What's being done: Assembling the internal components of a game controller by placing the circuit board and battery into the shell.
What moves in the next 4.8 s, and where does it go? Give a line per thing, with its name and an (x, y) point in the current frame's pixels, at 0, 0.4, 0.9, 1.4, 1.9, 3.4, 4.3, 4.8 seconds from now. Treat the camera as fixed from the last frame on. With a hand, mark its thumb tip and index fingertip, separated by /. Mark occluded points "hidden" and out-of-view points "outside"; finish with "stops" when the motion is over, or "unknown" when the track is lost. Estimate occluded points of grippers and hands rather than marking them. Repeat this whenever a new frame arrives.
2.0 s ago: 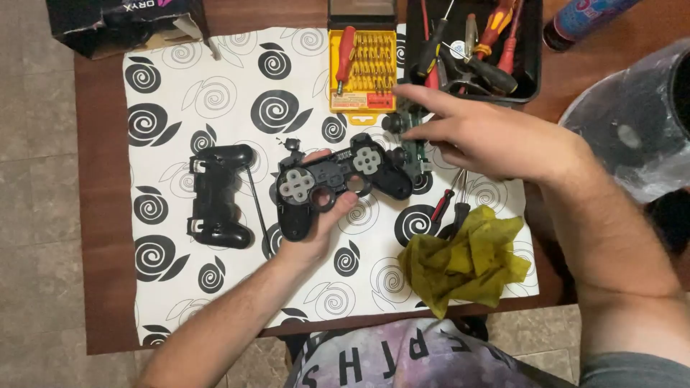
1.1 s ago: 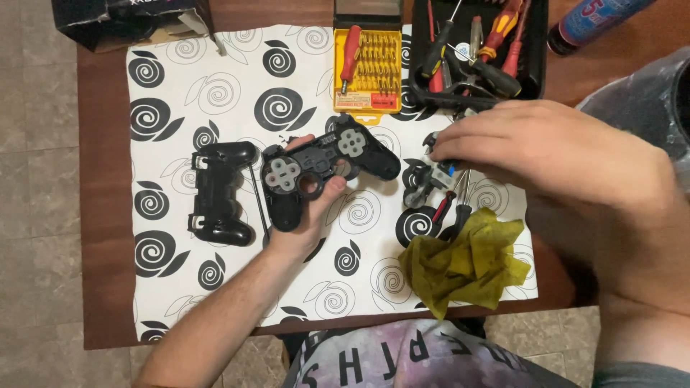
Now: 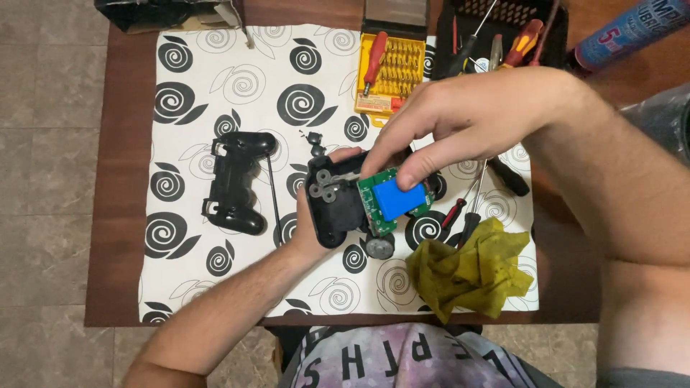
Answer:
black controller front shell: (347, 183) (362, 186) (360, 179) (358, 179) (361, 178) (401, 167) (389, 176) (387, 189)
green circuit board with blue battery: (395, 197) (372, 181) (363, 176) (358, 174) (360, 174) (402, 162) (389, 171) (387, 185)
left hand: (359, 184)/(356, 151) (359, 185)/(351, 151) (362, 184)/(343, 144) (317, 157)/(358, 158) (376, 194)/(355, 148) (322, 144)/(335, 125) (350, 183)/(341, 147) (338, 181)/(342, 168)
right hand: (407, 186)/(360, 180) (378, 175)/(338, 165) (362, 173)/(335, 159) (357, 169)/(330, 152) (358, 168)/(345, 143) (400, 159)/(390, 149) (386, 169)/(379, 162) (388, 180)/(378, 178)

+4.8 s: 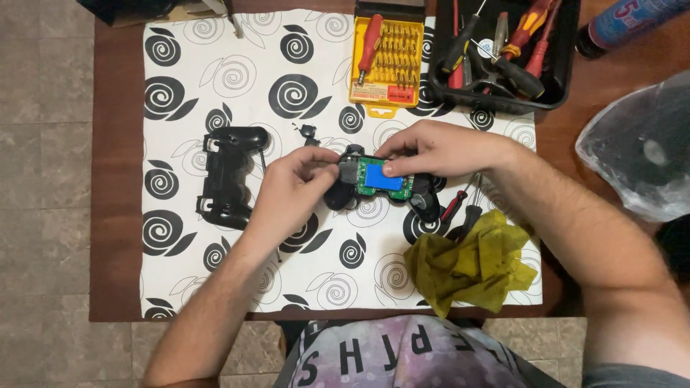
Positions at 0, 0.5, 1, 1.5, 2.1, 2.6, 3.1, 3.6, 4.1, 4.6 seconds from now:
black controller front shell: (384, 181) (378, 180) (364, 182) (365, 181) (386, 168) stops
green circuit board with blue battery: (384, 177) (382, 173) (375, 173) (375, 173) (384, 162) stops
left hand: (333, 173)/(338, 160) (338, 178)/(337, 169) (335, 176)/(338, 163) (335, 173)/(337, 155) (334, 161)/(337, 147) stops
right hand: (384, 172)/(375, 169) (376, 183)/(369, 156) (379, 187)/(375, 166) (382, 184)/(378, 166) (433, 217)/(428, 111) (437, 215)/(444, 125) (432, 191)/(446, 140) (445, 163)/(438, 152) (444, 168)/(432, 166) (443, 164)/(432, 160)

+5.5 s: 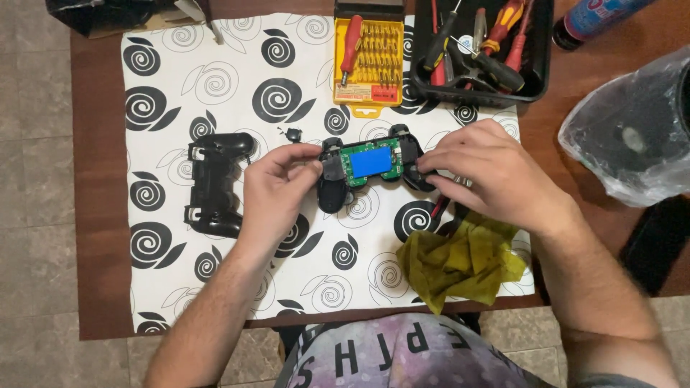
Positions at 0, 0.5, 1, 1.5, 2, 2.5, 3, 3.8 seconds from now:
right hand: (429, 177)/(422, 169) (433, 170)/(417, 165) (433, 197)/(412, 169) (439, 180)/(409, 171) (432, 191)/(409, 173) (437, 188)/(410, 171) (430, 174)/(413, 165) (422, 170)/(410, 156)

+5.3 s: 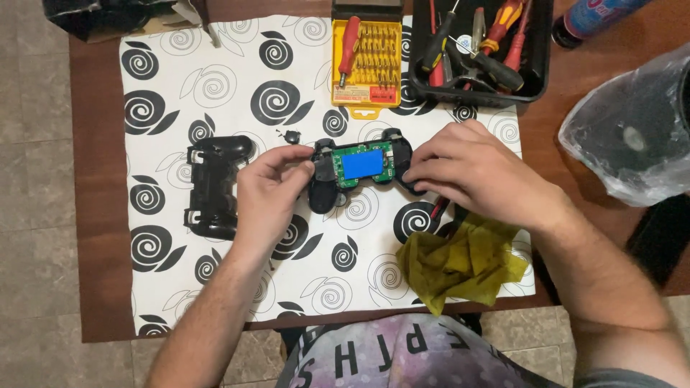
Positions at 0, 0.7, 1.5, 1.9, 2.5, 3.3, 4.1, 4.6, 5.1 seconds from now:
left hand: (308, 169)/(308, 153) (308, 167)/(308, 151) (310, 167)/(311, 151) (312, 167)/(312, 153) (320, 160)/(317, 144) (319, 162)/(317, 148) (338, 165)/(322, 150) stops
right hand: (413, 183)/(408, 179) (423, 169)/(409, 135) (415, 175)/(396, 141) (412, 178)/(392, 148) (409, 139)/(386, 138) (411, 151)/(410, 128) (407, 158)/(404, 137) (411, 148)/(406, 131) (407, 153)/(401, 134)

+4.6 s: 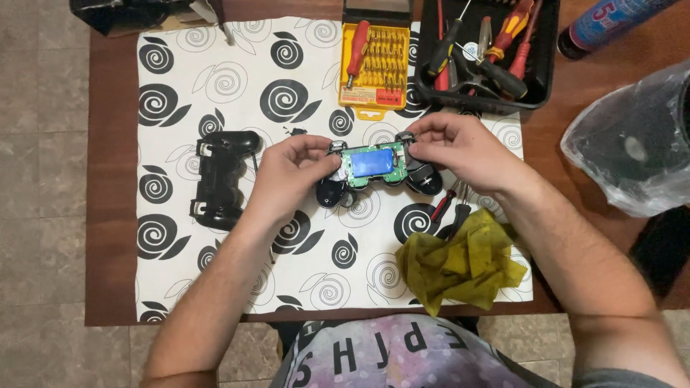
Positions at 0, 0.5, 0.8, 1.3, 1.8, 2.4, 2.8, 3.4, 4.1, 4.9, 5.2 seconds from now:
black controller front shell: (374, 169) (372, 169) (372, 170) (373, 167) (382, 164) (376, 168) (360, 171) (348, 174) (341, 176) (342, 182) (343, 182)
green circuit board with blue battery: (372, 163) (371, 163) (371, 165) (372, 161) (381, 157) (375, 163) (363, 162) (354, 166) (356, 156) (365, 150) (359, 170)
small black trigger button: hidden hidden hidden (336, 143) (301, 146) stops
left hand: (338, 159)/(327, 146) (338, 163)/(330, 146) (337, 164)/(329, 146) (335, 160)/(326, 142) (366, 195)/(356, 142) (393, 192)/(375, 138) (370, 186)/(359, 135) (374, 193)/(362, 139) (373, 187)/(353, 134) (374, 188)/(353, 139) (377, 187)/(357, 138)
right hand: (414, 148)/(410, 132) (410, 153)/(404, 134) (409, 156)/(404, 134) (410, 153)/(404, 128) (420, 147)/(413, 120) (421, 145)/(412, 118) (375, 178)/(374, 155) (364, 178)/(359, 156) (344, 197)/(333, 164) (348, 189)/(334, 159) (338, 193)/(330, 142)

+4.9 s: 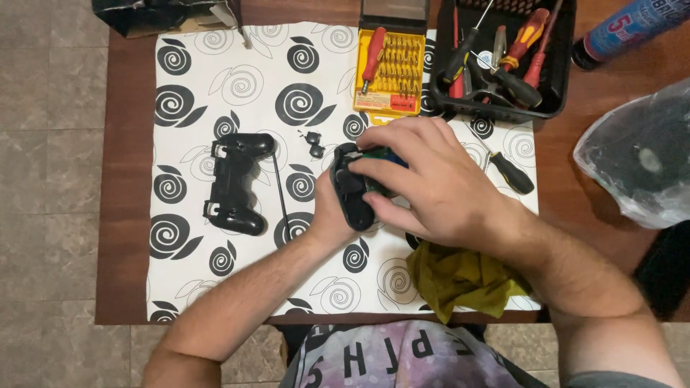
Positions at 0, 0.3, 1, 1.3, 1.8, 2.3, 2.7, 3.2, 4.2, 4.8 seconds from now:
black controller front shell: (358, 189) (359, 189) (354, 188) (353, 184) (354, 183) (354, 180) (350, 184) (350, 180) (381, 170) (375, 176)
green circuit board with blue battery: (384, 157) (377, 177) (370, 180) (369, 174) (370, 171) (372, 166) (370, 154) (372, 150) (381, 164) (381, 168)
right hand: (367, 196)/(355, 166) (357, 200)/(351, 149) (352, 198)/(345, 148) (347, 188)/(342, 127) (344, 190)/(343, 118) (352, 186)/(348, 138) (370, 191)/(346, 164) (364, 173)/(348, 157) (427, 179)/(425, 127) (389, 181)/(397, 157)

